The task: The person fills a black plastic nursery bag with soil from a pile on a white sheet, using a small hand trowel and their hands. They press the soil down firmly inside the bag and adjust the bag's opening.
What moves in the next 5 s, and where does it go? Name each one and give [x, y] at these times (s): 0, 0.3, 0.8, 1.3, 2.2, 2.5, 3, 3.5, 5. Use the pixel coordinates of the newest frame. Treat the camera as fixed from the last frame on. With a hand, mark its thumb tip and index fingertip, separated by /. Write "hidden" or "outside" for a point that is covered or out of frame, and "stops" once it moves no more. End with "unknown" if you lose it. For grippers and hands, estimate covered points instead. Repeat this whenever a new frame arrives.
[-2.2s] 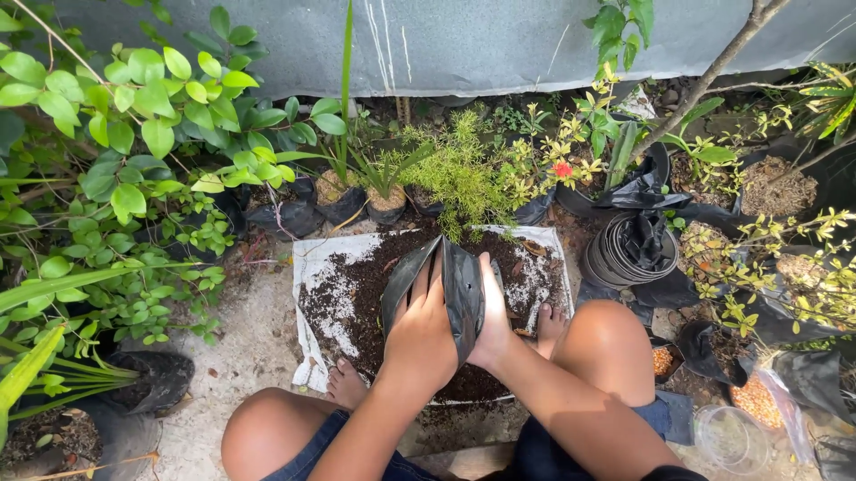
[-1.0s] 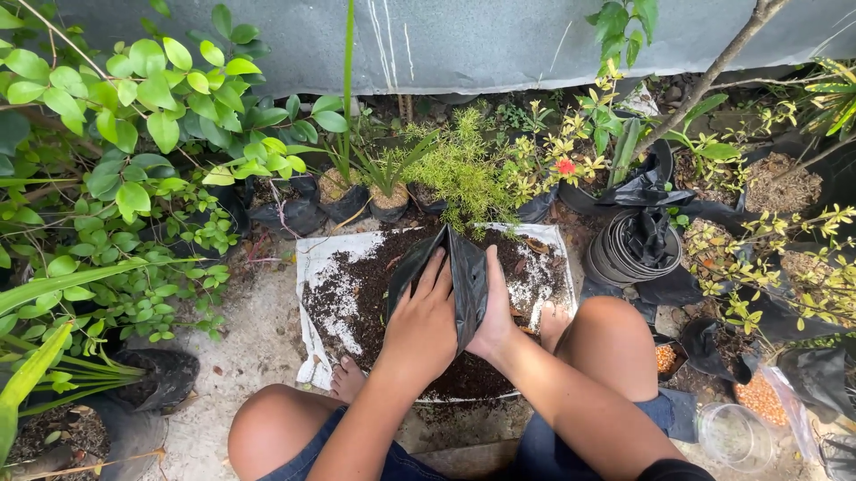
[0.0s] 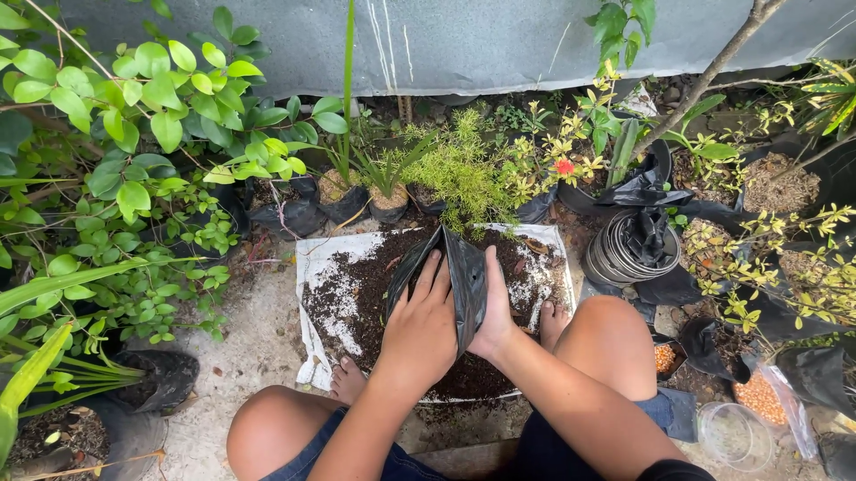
black plastic nursery bag with soil: [437, 290] [439, 292] [439, 293] [436, 285] [398, 314] [408, 306] [410, 289] [418, 314] [434, 323]
left hand: [462, 315]/[466, 276] [464, 315]/[465, 276] [426, 336]/[420, 292] [382, 311]/[401, 281] [351, 291]/[399, 277] [350, 283]/[401, 265] [336, 275]/[400, 255] [347, 283]/[412, 254] [376, 291]/[425, 264]
right hand: [496, 240]/[443, 255] [497, 240]/[440, 256] [491, 244]/[441, 254] [486, 236]/[433, 247] [442, 272]/[422, 263] [455, 277]/[446, 250] [434, 337]/[428, 331] [418, 420]/[402, 347] [403, 465]/[398, 353]

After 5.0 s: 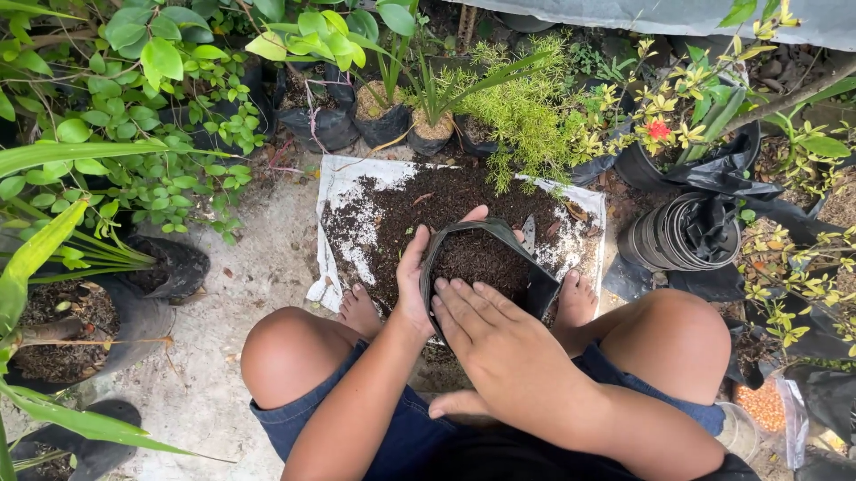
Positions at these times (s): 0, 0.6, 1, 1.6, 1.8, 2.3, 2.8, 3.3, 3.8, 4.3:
left hand: [424, 228]/[483, 208] [431, 229]/[482, 207] [429, 230]/[483, 208] [428, 230]/[474, 207] [428, 232]/[475, 208] [420, 227]/[475, 206] [402, 225]/[466, 204] [403, 225]/[462, 204] [416, 227]/[462, 202] [420, 253]/[467, 206]
right hand: [432, 414]/[444, 299] [437, 415]/[441, 285] [438, 419]/[446, 282] [452, 428]/[447, 279] [449, 429]/[447, 282] [447, 408]/[468, 268] [458, 406]/[465, 300] [463, 411]/[468, 313] [473, 368]/[469, 291] [527, 214]/[528, 211]

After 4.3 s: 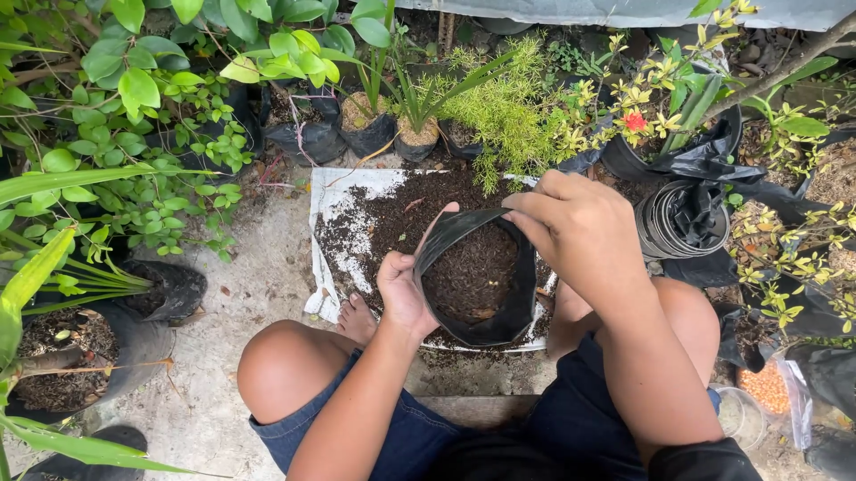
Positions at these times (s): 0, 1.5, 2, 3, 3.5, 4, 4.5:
black plastic nursery bag with soil: [475, 277] [470, 276] [475, 276] [473, 272] [470, 274] [465, 262] [494, 285]
left hand: [407, 256]/[453, 207] [411, 231]/[446, 253] [409, 235]/[437, 264] [407, 240]/[451, 239] [402, 237]/[457, 232] [399, 236]/[457, 229] [436, 249]/[475, 254]
right hand: [508, 211]/[509, 208] [454, 299]/[428, 270] [459, 308]/[432, 286] [471, 293]/[445, 253] [467, 290]/[445, 252] [480, 261]/[464, 235] [516, 230]/[515, 215]

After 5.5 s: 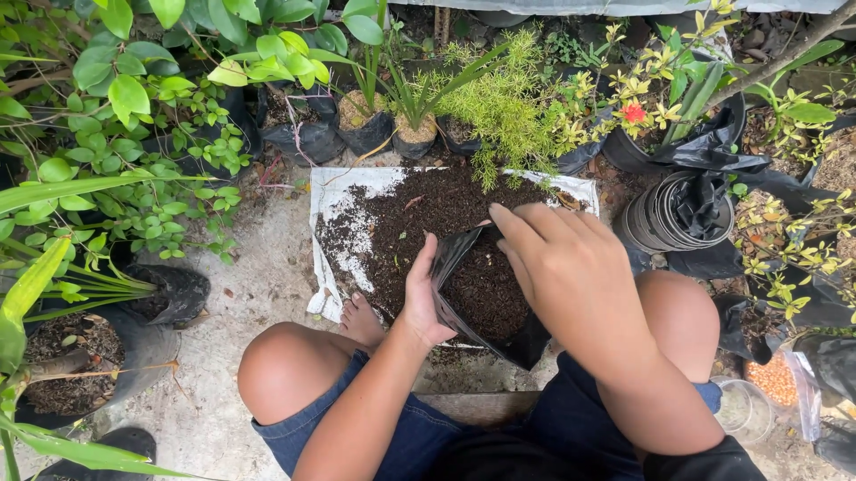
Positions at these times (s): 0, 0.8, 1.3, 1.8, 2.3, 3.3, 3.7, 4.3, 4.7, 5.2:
black plastic nursery bag with soil: [487, 293] [479, 277] [483, 274] [479, 269] stops
left hand: [427, 229]/[486, 242] [429, 235]/[475, 217] [429, 240]/[456, 252] [416, 240]/[462, 248] [417, 238]/[459, 253] [410, 244]/[468, 242] [408, 242]/[468, 242] [406, 243]/[459, 245] [401, 242]/[463, 239] [402, 242]/[464, 240]
right hand: [505, 247]/[499, 213] [463, 317]/[448, 268] [467, 318]/[450, 267] [479, 309]/[468, 257] [489, 308]/[482, 254] [484, 289]/[473, 242] [484, 294]/[472, 247] [468, 290]/[449, 254] [484, 287]/[470, 242] [487, 281]/[472, 237]

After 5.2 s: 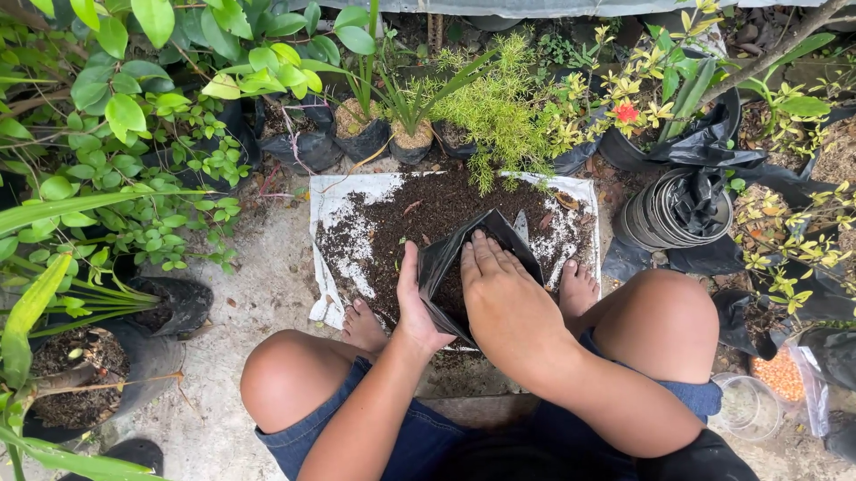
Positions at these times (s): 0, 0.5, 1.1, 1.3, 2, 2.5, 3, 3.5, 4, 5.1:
black plastic nursery bag with soil: [476, 273] [472, 268] [464, 268] [466, 266] [453, 257] [451, 266] [467, 283] [462, 323] [460, 301] [469, 309]
left hand: [403, 247]/[464, 244] [401, 244]/[459, 241] [393, 238]/[455, 229] [389, 235]/[453, 224] [380, 254]/[431, 230] [375, 264]/[408, 241] [410, 282]/[420, 283] [404, 297]/[442, 294] [394, 289]/[441, 272] [401, 292]/[442, 287]
right hand: [486, 284]/[472, 241] [488, 291]/[475, 241] [515, 288]/[483, 254] [526, 265]/[508, 249] [489, 241]/[462, 252] [494, 237]/[461, 246] [499, 236]/[466, 240] [507, 257]/[458, 261] [440, 396]/[449, 361] [433, 423]/[452, 332]

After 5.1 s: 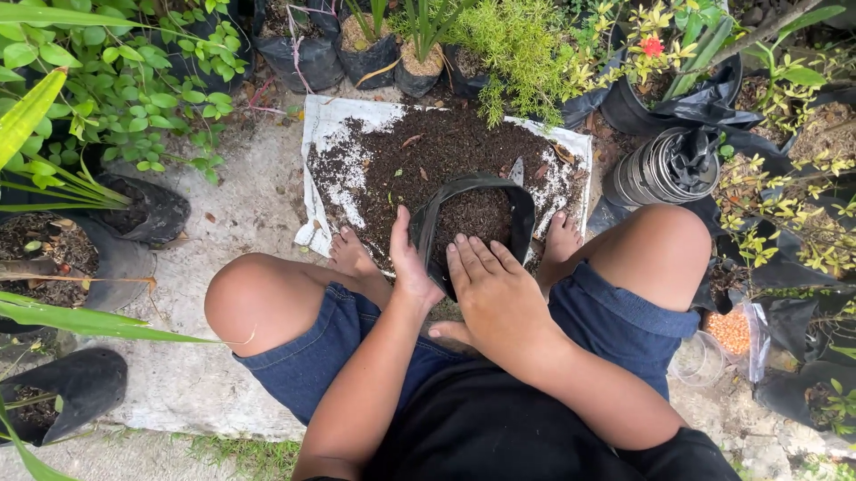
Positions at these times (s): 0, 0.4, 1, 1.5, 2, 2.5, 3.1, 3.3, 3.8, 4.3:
left hand: [402, 209]/[443, 211] [409, 204]/[441, 206] [400, 191]/[428, 222] [391, 205]/[411, 238] [401, 195]/[434, 229] [390, 211]/[447, 207] [396, 205]/[452, 206] [393, 206]/[451, 205] [398, 208]/[449, 218] [395, 205]/[423, 247]
right hand: [427, 337]/[453, 250] [431, 346]/[441, 267] [422, 364]/[428, 268] [408, 362]/[419, 259] [419, 341]/[422, 259] [461, 238]/[442, 212] [461, 231]/[463, 224] [460, 229]/[464, 215] [441, 244]/[446, 220] [453, 273]/[433, 253]

